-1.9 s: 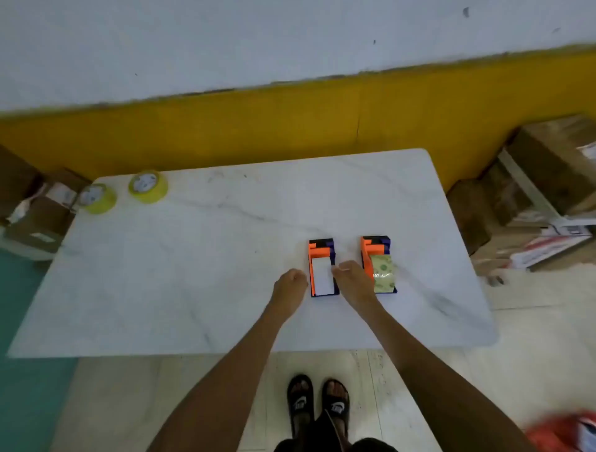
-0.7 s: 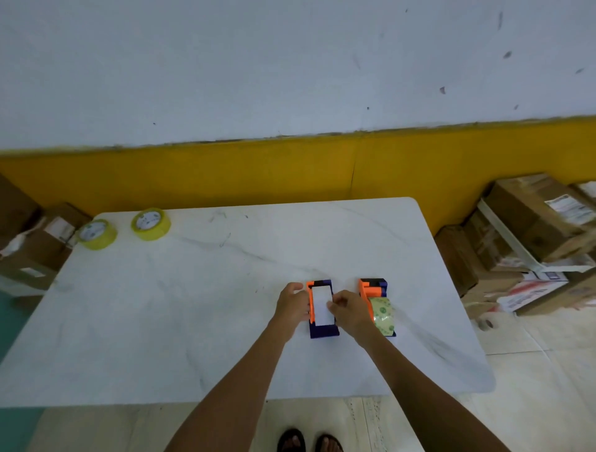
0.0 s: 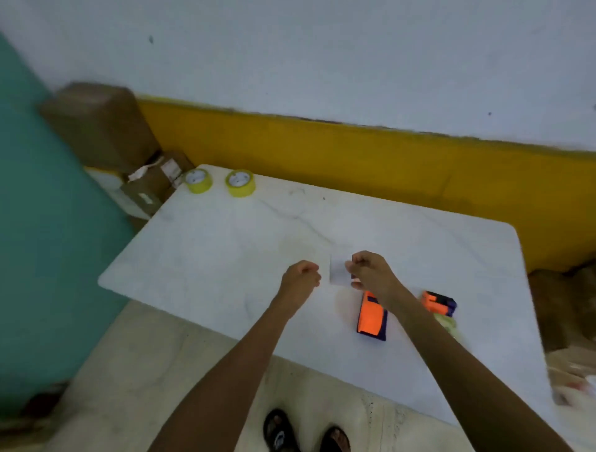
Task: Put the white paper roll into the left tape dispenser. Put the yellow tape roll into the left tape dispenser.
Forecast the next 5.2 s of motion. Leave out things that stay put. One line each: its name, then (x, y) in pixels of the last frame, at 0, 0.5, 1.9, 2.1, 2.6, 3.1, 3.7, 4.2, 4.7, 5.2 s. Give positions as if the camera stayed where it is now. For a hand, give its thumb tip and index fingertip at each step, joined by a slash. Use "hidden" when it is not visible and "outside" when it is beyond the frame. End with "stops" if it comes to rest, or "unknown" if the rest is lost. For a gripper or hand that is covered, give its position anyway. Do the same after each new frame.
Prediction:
white paper roll: (340, 268) (183, 288) (161, 205) (192, 197) (236, 195) (258, 195) (263, 179) (257, 184) stops
yellow tape roll: (240, 183) (240, 183) (240, 183) (240, 183) (241, 181) (249, 189) (235, 204) (235, 206) (234, 194) (237, 160)
left hand: (315, 275)/(319, 273) (175, 285)/(180, 293) (154, 200)/(156, 204) (187, 192)/(188, 193) (216, 180)/(220, 179) (233, 188)/(239, 185) (213, 211)/(220, 207) (212, 214)/(220, 207) (221, 189)/(226, 187) (216, 145)/(222, 147)
right hand: (348, 265)/(353, 268) (189, 281)/(189, 283) (162, 200)/(161, 200) (191, 190)/(190, 191) (234, 192)/(232, 194) (250, 193)/(251, 194) (251, 182)/(254, 179) (249, 186)/(253, 184) (234, 191)/(233, 192) (215, 139)/(216, 144)

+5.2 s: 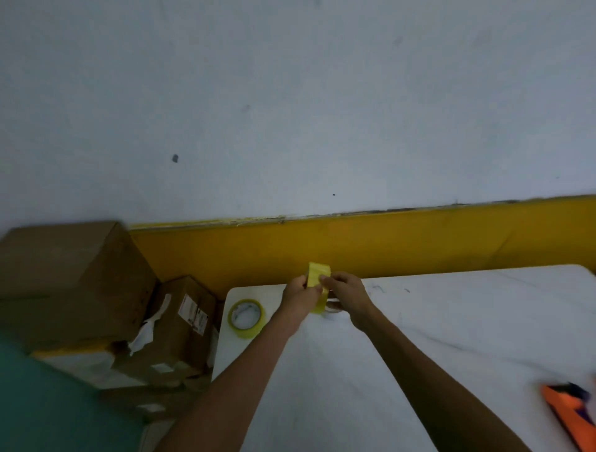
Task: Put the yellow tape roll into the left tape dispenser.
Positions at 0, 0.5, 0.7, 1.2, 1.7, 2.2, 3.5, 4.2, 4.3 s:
yellow tape roll: (319, 284) (391, 306) (442, 325) outside outside outside outside outside outside
orange and blue tape dispenser: (572, 415) (572, 415) (572, 415) (572, 415) (572, 415) (572, 415) (565, 424) (570, 431) (570, 431)
left hand: (320, 284)/(322, 282) (397, 304)/(392, 296) (449, 322)/(439, 314) outside outside outside (591, 419)/outside outside/(589, 416) outside/(587, 414)
right hand: (321, 277)/(319, 282) (399, 288)/(392, 286) (451, 303)/(446, 303) outside outside outside outside (588, 396)/(585, 401) (588, 396)/(584, 400)

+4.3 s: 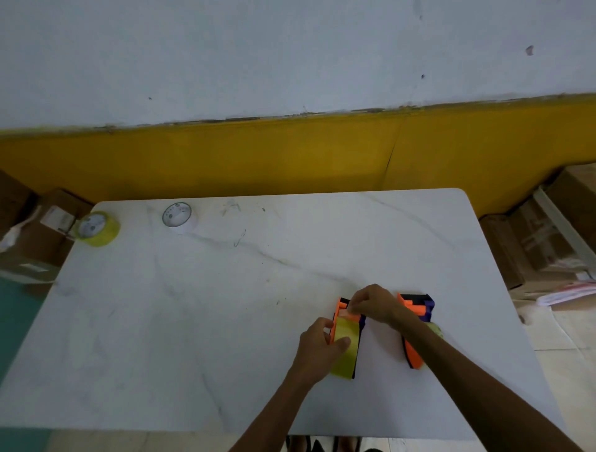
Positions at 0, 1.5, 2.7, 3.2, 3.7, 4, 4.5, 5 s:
yellow tape roll: (346, 346) (341, 349) (351, 334) (351, 333) (344, 331) (338, 336) (327, 321) (332, 314)
orange and blue tape dispenser: (346, 336) (343, 332) (351, 321) (350, 322) (347, 320) (340, 323) (338, 305) (338, 307)
left hand: (348, 334)/(335, 321) (356, 316)/(331, 326) (373, 353)/(336, 303) (372, 344)/(328, 304) (351, 348)/(329, 309) (358, 352)/(319, 313) (343, 332)/(318, 327) (351, 319)/(323, 318)
right hand: (350, 308)/(348, 311) (357, 308)/(357, 311) (363, 287)/(369, 291) (374, 278)/(377, 280) (362, 274)/(366, 278) (365, 268)/(368, 271) (360, 286)/(351, 284) (349, 309)/(332, 308)

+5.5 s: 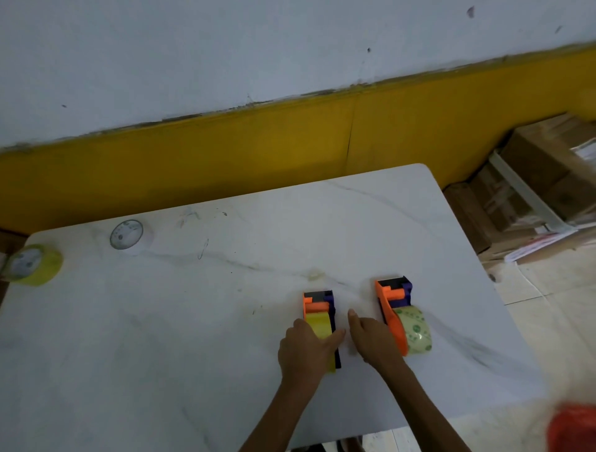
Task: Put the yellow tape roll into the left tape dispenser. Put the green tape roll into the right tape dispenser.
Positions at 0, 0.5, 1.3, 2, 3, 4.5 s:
yellow tape roll: (319, 331) (321, 337) (314, 340) (317, 347) (312, 343) (312, 343)
green patterned tape roll: (413, 329) (413, 329) (413, 329) (413, 329) (424, 340) (415, 283)
orange and blue tape dispenser: (398, 312) (398, 312) (398, 312) (398, 312) (410, 320) (428, 343)
left hand: (343, 326)/(308, 333) (342, 343)/(310, 341) (329, 332)/(302, 339) (344, 333)/(309, 339) (399, 337)/(406, 337) (396, 272)/(397, 271)
right hand: (351, 311)/(351, 336) (329, 284)/(316, 275) (327, 287)/(324, 320) (336, 302)/(344, 324) (421, 323)/(423, 331) (415, 256)/(414, 269)

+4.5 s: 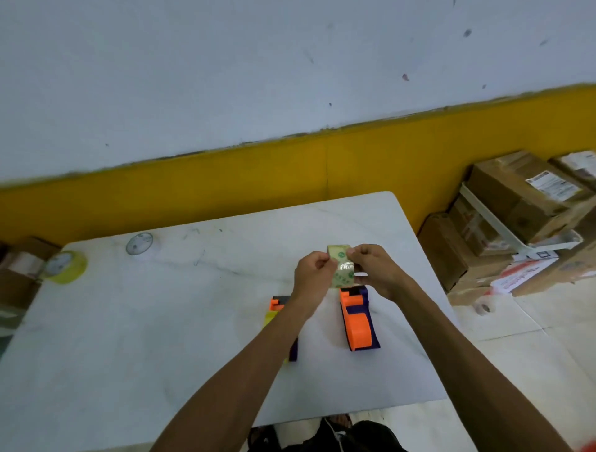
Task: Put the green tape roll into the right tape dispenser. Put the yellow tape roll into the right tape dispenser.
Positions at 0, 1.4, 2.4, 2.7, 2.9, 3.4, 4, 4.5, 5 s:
yellow tape roll: (64, 267) (64, 267) (64, 267) (64, 267) (64, 267) (65, 262) (80, 268) (73, 267) (66, 238)
green patterned tape roll: (341, 266) (92, 268) (107, 260) (107, 259) (101, 254) (99, 260) stops
left hand: (333, 261)/(336, 262) (63, 263)/(63, 263) (100, 273)/(100, 270) (101, 264)/(102, 262) (79, 253)/(83, 248) (48, 257)/(51, 254) (63, 271)/(68, 268) (54, 266)/(57, 259) (16, 234)/(20, 229)
right hand: (349, 250)/(347, 259) (76, 261)/(83, 258) (113, 268)/(111, 274) (110, 266)/(100, 272) (99, 255)/(86, 257) (81, 252)/(86, 255) (91, 279)/(81, 282) (83, 270)/(77, 276) (21, 225)/(31, 231)

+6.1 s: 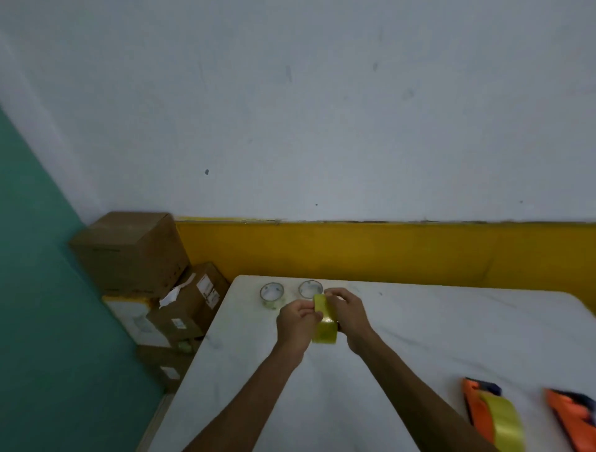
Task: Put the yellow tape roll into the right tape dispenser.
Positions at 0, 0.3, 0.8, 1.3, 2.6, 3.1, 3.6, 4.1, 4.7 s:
yellow tape roll: (324, 319) (387, 376) (549, 436) outside outside outside outside (590, 442) (587, 444)
orange and blue tape dispenser: (575, 419) (575, 419) (575, 419) (575, 419) (575, 419) (594, 434) (589, 433) (583, 428) (582, 429)
left hand: (320, 314)/(319, 306) (383, 372)/(381, 362) (568, 438)/(567, 425) outside outside outside outside outside outside/(594, 422)
right hand: (330, 293)/(321, 292) (399, 358)/(389, 346) (582, 425)/(568, 405) outside outside outside outside outside outside

